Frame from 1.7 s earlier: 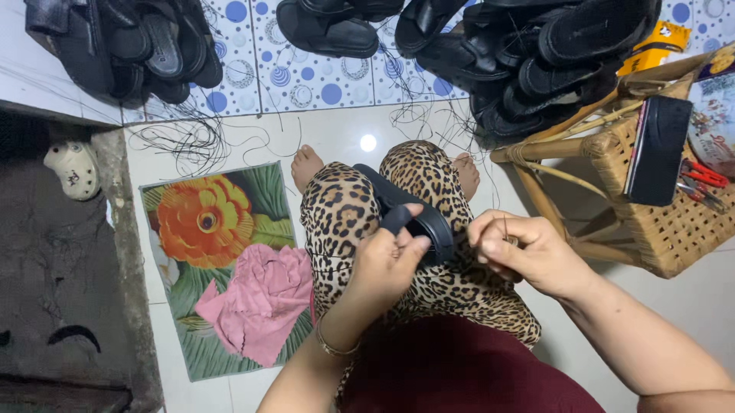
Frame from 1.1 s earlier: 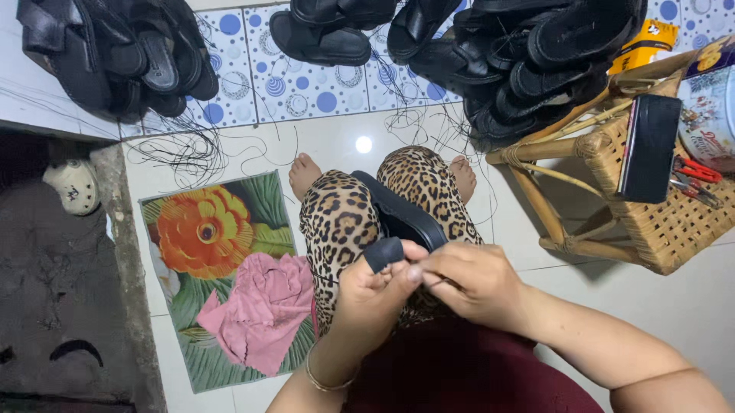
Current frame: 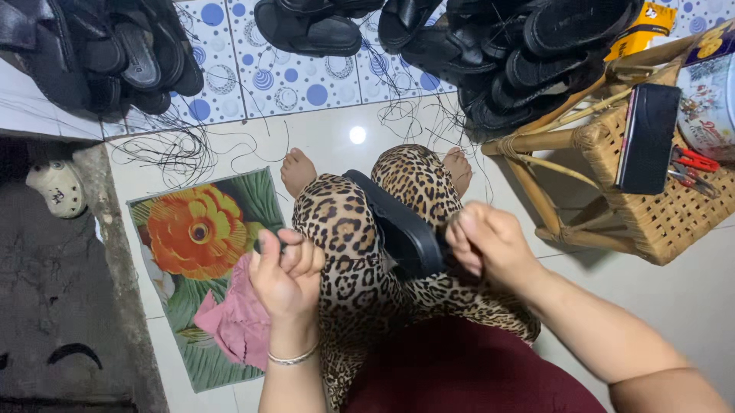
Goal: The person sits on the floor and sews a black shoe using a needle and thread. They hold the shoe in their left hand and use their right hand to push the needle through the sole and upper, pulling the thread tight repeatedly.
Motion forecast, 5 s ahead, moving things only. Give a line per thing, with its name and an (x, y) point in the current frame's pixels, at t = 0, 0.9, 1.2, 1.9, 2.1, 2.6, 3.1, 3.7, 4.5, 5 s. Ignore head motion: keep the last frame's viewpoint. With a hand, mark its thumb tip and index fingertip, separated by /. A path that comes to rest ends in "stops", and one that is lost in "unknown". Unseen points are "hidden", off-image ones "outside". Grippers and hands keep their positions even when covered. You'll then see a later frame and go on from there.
sewing awl needle: hidden (448, 250) (449, 250) (435, 254) (443, 250) (443, 252) (533, 231) (508, 289) (640, 121) (497, 251)
black sewing thread: (388, 267) (347, 267) (320, 272) (372, 265) (386, 264) (419, 259) (489, 240) (508, 252) (415, 264) (407, 260)
left hand: (261, 233)/(294, 234) (257, 251)/(248, 264) (436, 276)/(397, 229) (445, 271)/(412, 213) (428, 262)/(409, 237) (423, 271)/(423, 254) (368, 252)/(369, 236) (405, 242)/(404, 225) (404, 307)/(386, 322) (224, 255)/(249, 254)
right hand: (466, 212)/(463, 243) (480, 267)/(444, 247) (493, 261)/(444, 246) (448, 258)/(448, 250) (451, 260)/(461, 247) (457, 266)/(449, 245) (565, 247)/(523, 218) (486, 266)/(511, 294) (613, 120)/(626, 88) (466, 262)/(470, 268)

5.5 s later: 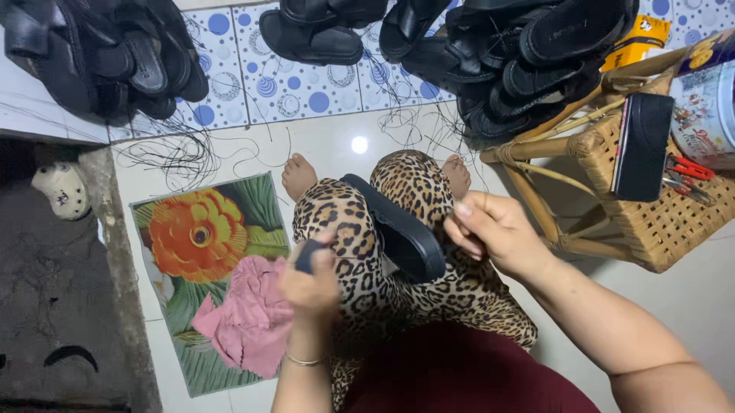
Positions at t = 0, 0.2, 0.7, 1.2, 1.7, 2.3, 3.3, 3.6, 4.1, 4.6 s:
black sandal: (399, 228) (399, 228) (404, 226) (422, 215) (405, 231) (407, 229) (399, 221) (406, 230) stops
sewing awl needle: (472, 239) (475, 272) (490, 260) (500, 253) (495, 260) (458, 276) (441, 274) (454, 272) (456, 276) (553, 258)
black sewing thread: (362, 262) (351, 263) (328, 266) (393, 268) hidden hidden hidden hidden hidden (506, 267)
left hand: (324, 239)/(338, 228) (450, 272)/(429, 246) (225, 283)/(208, 283) (348, 297)/(341, 297) (238, 311)/(211, 303) (447, 298)/(413, 240) (451, 291)/(418, 234) (428, 318)/(427, 315) (438, 299)/(440, 282) (409, 272)/(413, 243)
right hand: (461, 205)/(468, 233) (429, 276)/(444, 294) (424, 274)/(415, 213) (473, 245)/(478, 205) (474, 271)/(475, 206) (477, 286)/(456, 273) (471, 274)/(456, 269) (470, 285)/(472, 265) (468, 286)/(470, 274) (542, 279)/(508, 236)

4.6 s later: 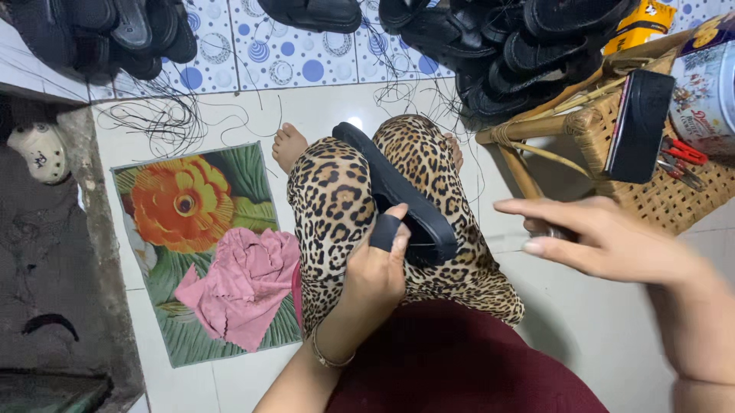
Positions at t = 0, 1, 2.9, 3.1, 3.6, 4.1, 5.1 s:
black sandal: (400, 194) (400, 194) (400, 194) (400, 194) (392, 189) (388, 180) (390, 192)
sewing awl needle: (544, 229) hidden (493, 219) (449, 241) (444, 241) (434, 237) (434, 241)
black sewing thread: (496, 236) hidden (215, 287) (277, 263) hidden hidden hidden
left hand: (398, 237)/(403, 209) (392, 258)/(401, 246) (155, 289)/(160, 304) (183, 269)/(181, 265) (437, 269)/(399, 216) (439, 262)/(404, 205) (428, 292)/(428, 274)
right hand: (531, 251)/(500, 208) (474, 224)/(463, 242) (489, 236)/(465, 195) (478, 254)/(443, 232) (492, 246)/(440, 234) (468, 249)/(444, 234) (449, 247)/(467, 235)

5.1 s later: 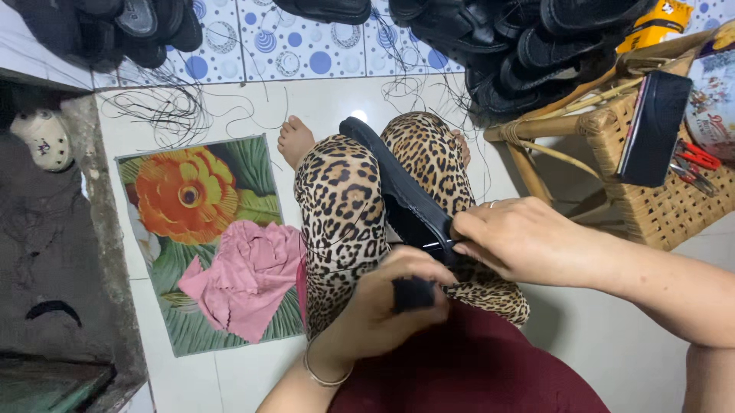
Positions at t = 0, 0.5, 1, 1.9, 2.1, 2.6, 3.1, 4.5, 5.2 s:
black sandal: (401, 190) (401, 190) (401, 190) (401, 190) (401, 190) (401, 190) (401, 190) (399, 190) (395, 168)
sewing awl needle: (443, 243) (448, 240) (547, 222) (473, 266) (484, 245) (507, 198) (480, 246) hidden hidden
black sewing thread: hidden hidden (500, 232) hidden hidden (464, 219) (408, 247) hidden (329, 260)
left hand: (439, 297)/(439, 279) (431, 277)/(440, 257) (380, 244)/(386, 225) (414, 259)/(407, 236) (403, 259)/(409, 240) (386, 279)/(408, 278) (247, 228)/(280, 253) (436, 274)/(416, 250) (272, 271)/(257, 280)
right hand: (458, 250)/(477, 238) (490, 247)/(461, 235) (532, 247)/(506, 208) (458, 270)/(438, 257) (457, 236)/(456, 240) (487, 195)/(479, 175) (469, 216)/(462, 243) (424, 209)/(422, 178) (477, 192)/(470, 147)

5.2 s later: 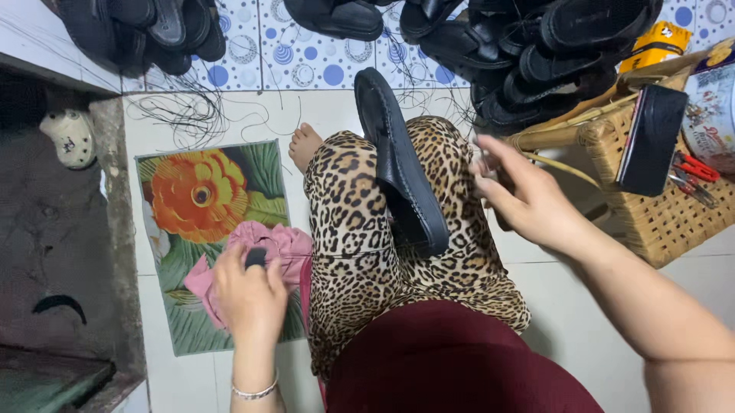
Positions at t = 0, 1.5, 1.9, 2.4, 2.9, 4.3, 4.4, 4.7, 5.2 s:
sewing awl needle: hidden (429, 235) (446, 229) (459, 236) (492, 238) (489, 235) (491, 232) (482, 235) (463, 239)
black sewing thread: (333, 255) hidden hidden hidden (494, 203) (305, 233) (314, 244) (351, 230) (333, 242)
left hand: (278, 262)/(263, 270) (441, 255)/(405, 206) (424, 260)/(428, 258) (424, 237)/(420, 211) (422, 227)/(414, 192) (264, 218)/(291, 208) (239, 213)/(268, 208) (271, 199)/(302, 208) (403, 239)/(400, 240)
right hand: (475, 187)/(470, 147) (452, 234)/(446, 230) (455, 238)/(447, 220) (512, 234)/(461, 223) (472, 225)/(474, 243) (464, 239)/(456, 238) (460, 236)/(453, 240) (450, 195)/(445, 222) (428, 232)/(425, 235)

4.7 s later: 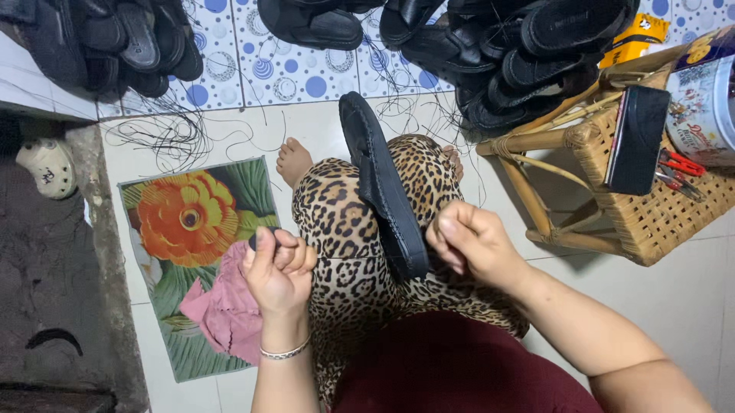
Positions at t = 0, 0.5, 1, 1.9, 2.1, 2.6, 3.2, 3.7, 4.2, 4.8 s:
sewing awl needle: (477, 262) (459, 275) (441, 243) (431, 245) (427, 247) (432, 241) (428, 243) (519, 209) (474, 245) (465, 288)
black sewing thread: (345, 259) (328, 265) (317, 269) hidden hidden hidden (415, 252) (470, 222) (474, 210) (406, 283)
left hand: (261, 230)/(293, 237) (398, 265)/(395, 264) (219, 270)/(207, 287) (432, 263)/(401, 219) (433, 264)/(402, 215) (408, 270)/(401, 259) (409, 263)/(414, 241) (391, 242)/(389, 208) (399, 240)/(397, 211) (391, 275)/(376, 244)
right hand: (442, 221)/(439, 247) (423, 270)/(420, 270) (472, 257)/(433, 236) (484, 245)/(429, 240) (455, 247)/(442, 247) (440, 249)/(438, 238) (464, 245)/(439, 236) (505, 232)/(474, 208) (454, 217)/(463, 247) (437, 294)/(417, 288)

